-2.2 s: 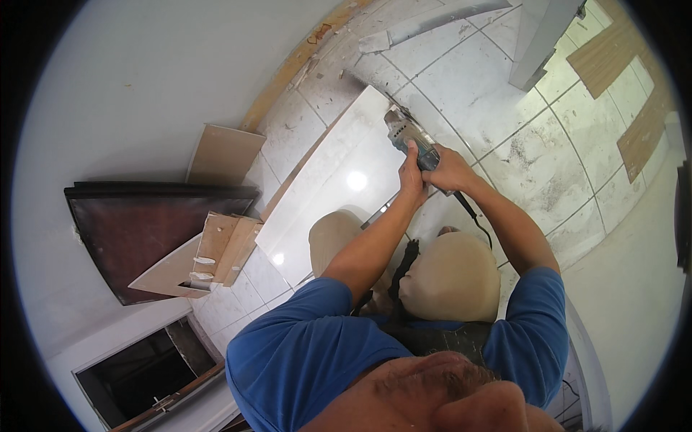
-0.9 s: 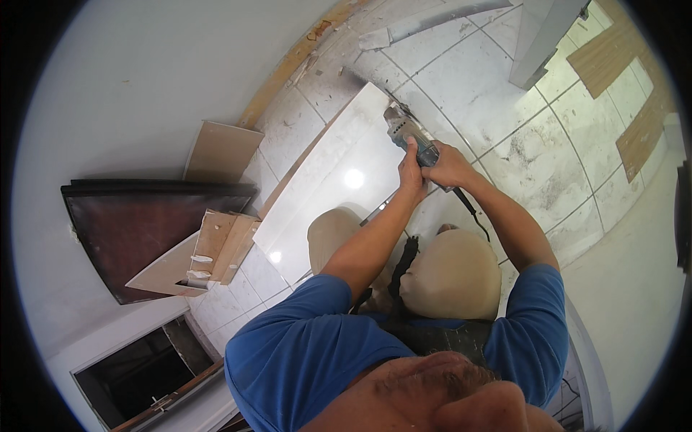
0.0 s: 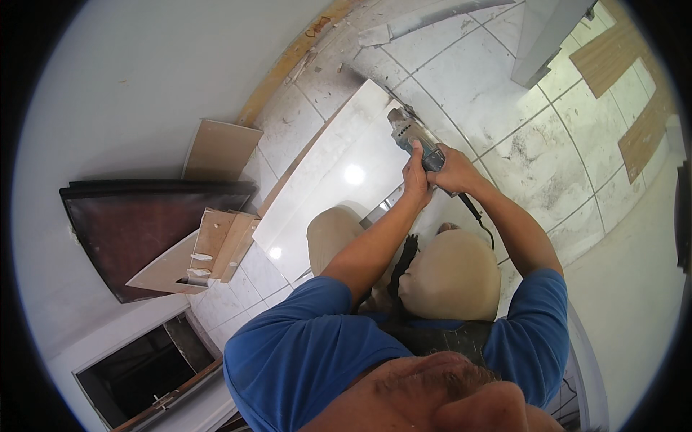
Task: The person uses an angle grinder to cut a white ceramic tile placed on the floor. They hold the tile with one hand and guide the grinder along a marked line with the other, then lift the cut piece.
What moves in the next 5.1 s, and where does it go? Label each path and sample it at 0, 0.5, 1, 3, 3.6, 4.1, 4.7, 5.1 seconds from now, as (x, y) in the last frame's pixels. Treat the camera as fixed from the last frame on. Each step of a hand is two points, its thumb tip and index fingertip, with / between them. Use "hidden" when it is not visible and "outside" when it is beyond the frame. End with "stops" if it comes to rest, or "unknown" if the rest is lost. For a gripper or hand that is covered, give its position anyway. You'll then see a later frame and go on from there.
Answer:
left hand: (414, 141)/(431, 148) (410, 137)/(427, 144) (410, 137)/(428, 143) (406, 133)/(423, 141) (403, 129)/(421, 137) (410, 137)/(428, 143) (416, 142)/(432, 151) (416, 144)/(434, 151)
right hand: (428, 177)/(435, 162) (425, 173)/(432, 157) (425, 174)/(432, 156) (421, 168)/(427, 152) (418, 165)/(425, 150) (424, 172)/(430, 155) (429, 178)/(437, 162) (433, 181)/(438, 165)

